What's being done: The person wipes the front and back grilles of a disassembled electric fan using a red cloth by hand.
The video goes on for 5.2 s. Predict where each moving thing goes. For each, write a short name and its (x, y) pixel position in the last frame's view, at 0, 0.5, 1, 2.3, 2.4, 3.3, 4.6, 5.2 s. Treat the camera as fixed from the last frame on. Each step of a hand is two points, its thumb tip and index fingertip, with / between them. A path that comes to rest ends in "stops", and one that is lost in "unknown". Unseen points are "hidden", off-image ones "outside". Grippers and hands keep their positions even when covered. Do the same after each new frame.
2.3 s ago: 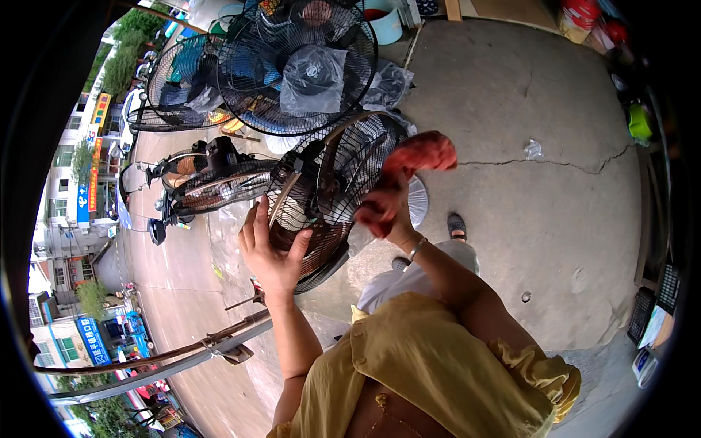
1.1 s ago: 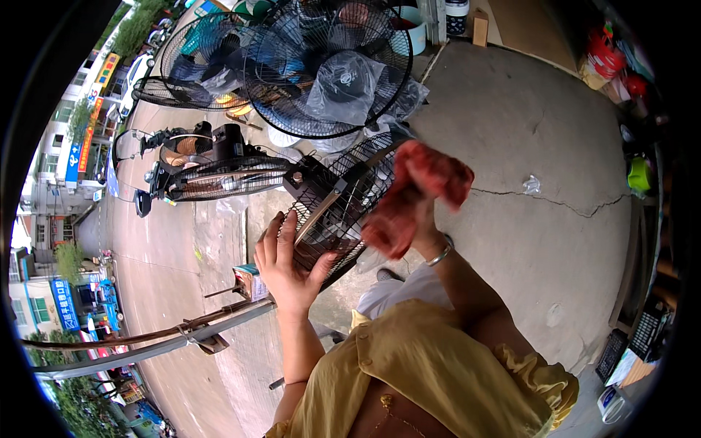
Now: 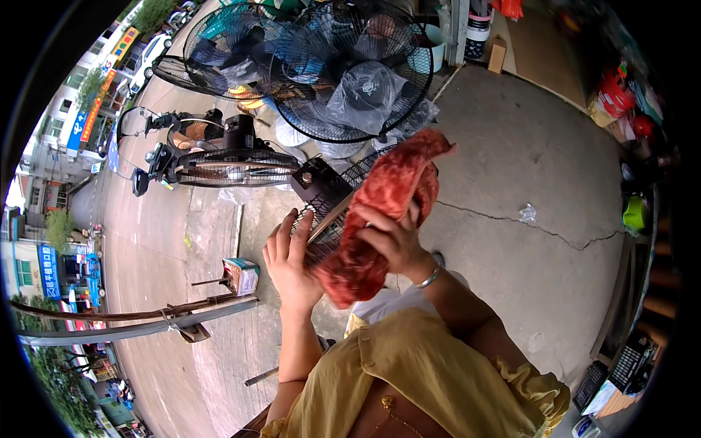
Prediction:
red cloth: (383, 208) (399, 204) (430, 181) (392, 211) (374, 224) (414, 195) (412, 147) (402, 148)
right hand: (367, 241)/(366, 229) (375, 237)/(376, 213) (417, 194)/(415, 179) (368, 251)/(381, 222) (362, 257)/(369, 231) (397, 200)/(403, 182) (409, 169)/(410, 142) (399, 157)/(401, 133)

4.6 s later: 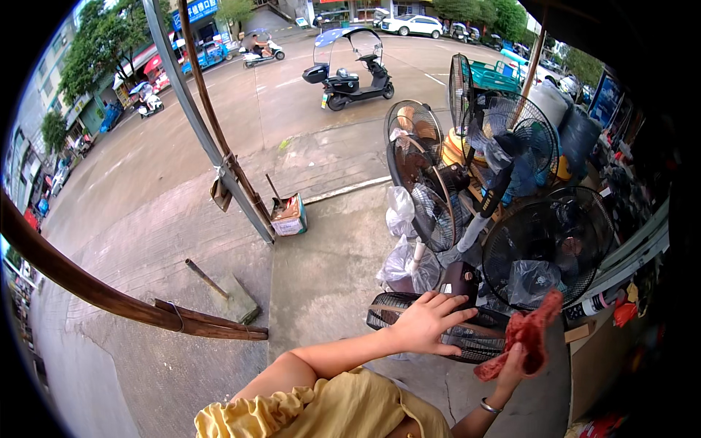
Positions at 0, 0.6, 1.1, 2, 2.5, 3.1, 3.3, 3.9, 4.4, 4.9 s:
red cloth: (526, 335) (522, 330) (493, 328) (531, 346) (528, 348) (522, 352) (522, 355) (523, 359) (525, 357) (500, 346)
right hand: (514, 343)/(525, 331) (518, 332)/(530, 324) (486, 335)/(502, 323) (528, 346)/(533, 340) (516, 353)/(520, 346) (512, 351)/(515, 345) (524, 356)/(519, 347) (521, 357)/(515, 350) (515, 354)/(509, 352) (498, 348)/(517, 343)

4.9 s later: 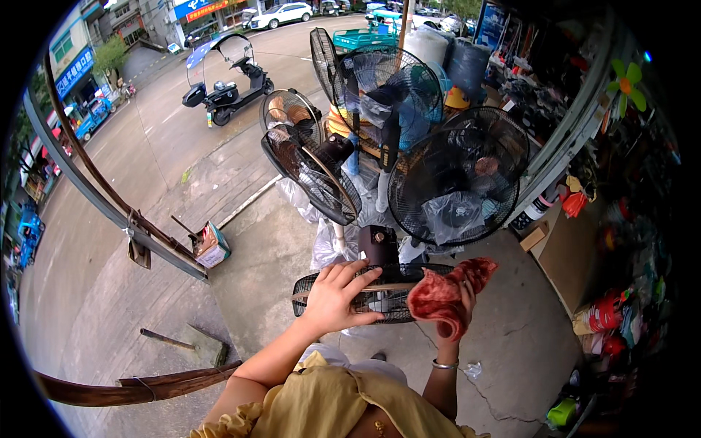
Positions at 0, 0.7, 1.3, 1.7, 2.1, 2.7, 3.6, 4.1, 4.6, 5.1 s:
red cloth: (447, 295) (478, 296) (451, 293) (448, 286) (485, 284) (485, 282) (395, 300) (408, 298) (439, 288) (440, 292)
right hand: (445, 297)/(465, 285) (468, 293)/(468, 287) (446, 300)/(464, 282) (434, 302)/(450, 284) (476, 289)/(474, 282) (466, 289)/(475, 280) (372, 321)/(379, 295) (381, 322)/(388, 297) (404, 312)/(418, 292) (416, 313)/(439, 287)

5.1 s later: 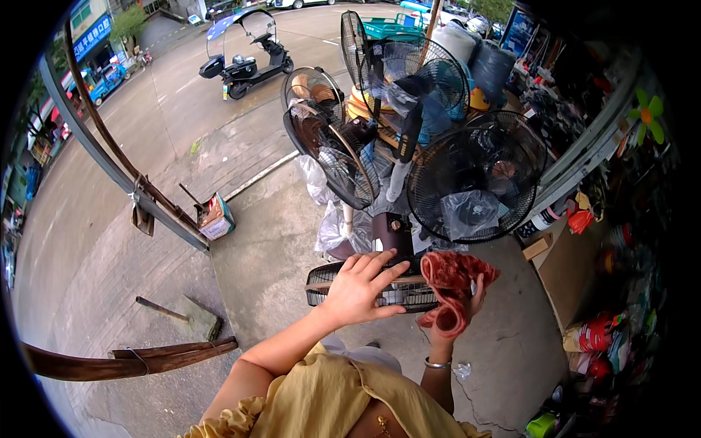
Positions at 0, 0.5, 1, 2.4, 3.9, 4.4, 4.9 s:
red cloth: (451, 285) (467, 290) (417, 303) (330, 143) (361, 153) (384, 193) (362, 158)
left hand: (401, 308)/(402, 266) (361, 318)/(368, 263) (346, 322)/(360, 275) (250, 174)/(256, 147) (290, 136)/(310, 111) (289, 136)/(310, 112) (290, 144)/(310, 118)
right hand: (426, 304)/(450, 280) (442, 296)/(459, 281) (409, 313)/(431, 298) (326, 148)/(335, 124) (341, 153)/(360, 153) (371, 199)/(379, 198) (364, 164)/(373, 165)

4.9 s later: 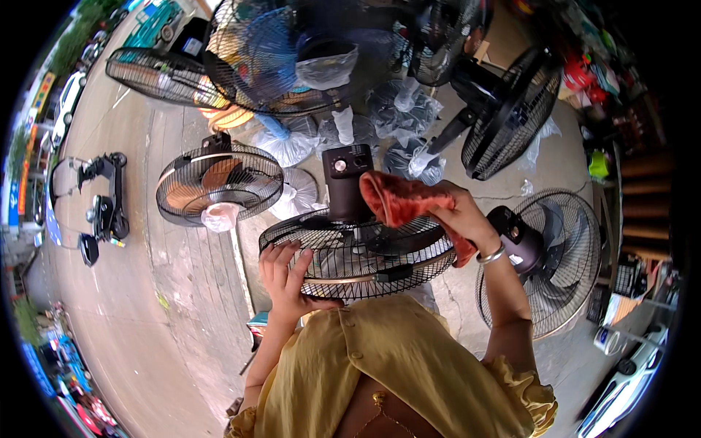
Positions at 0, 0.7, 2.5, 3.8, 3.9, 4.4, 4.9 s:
red cloth: (405, 201) (351, 200) (344, 185) (322, 171) (324, 171) (336, 137) (325, 145)
left hand: (345, 303)/(308, 250) (352, 298)/(318, 248) (353, 294)/(321, 243) (354, 295)/(317, 245) (352, 296)/(314, 245) stops
right hand: (424, 210)/(426, 195) (379, 208)/(372, 197) (379, 182)/(364, 168) (339, 171)/(326, 149) (340, 170)/(327, 146) (332, 140)/(334, 129) (338, 138)/(334, 130)

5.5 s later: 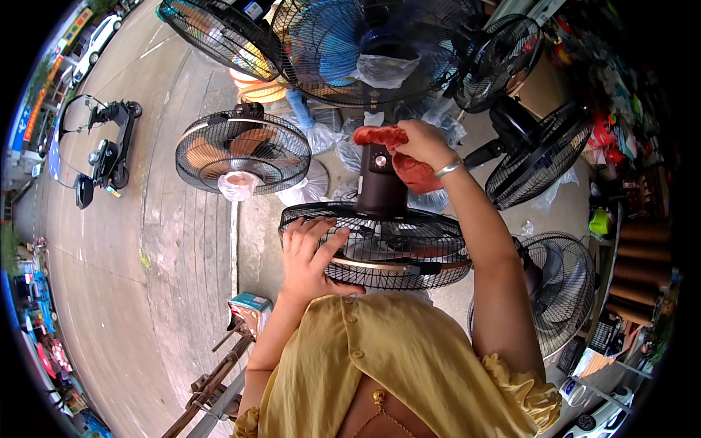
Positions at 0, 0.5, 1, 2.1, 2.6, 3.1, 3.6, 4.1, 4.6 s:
red cloth: (395, 150) (397, 148) (389, 147) (375, 154) (399, 132) (392, 141) (395, 140) (397, 138) (394, 143)
right hand: (394, 150)/(395, 133) (391, 150)/(395, 138) (385, 152)/(389, 136) (403, 177)/(397, 173) (410, 141)/(408, 131) (402, 162)/(404, 149) (404, 151)/(404, 139) (408, 141)/(406, 132) (399, 162)/(399, 150)

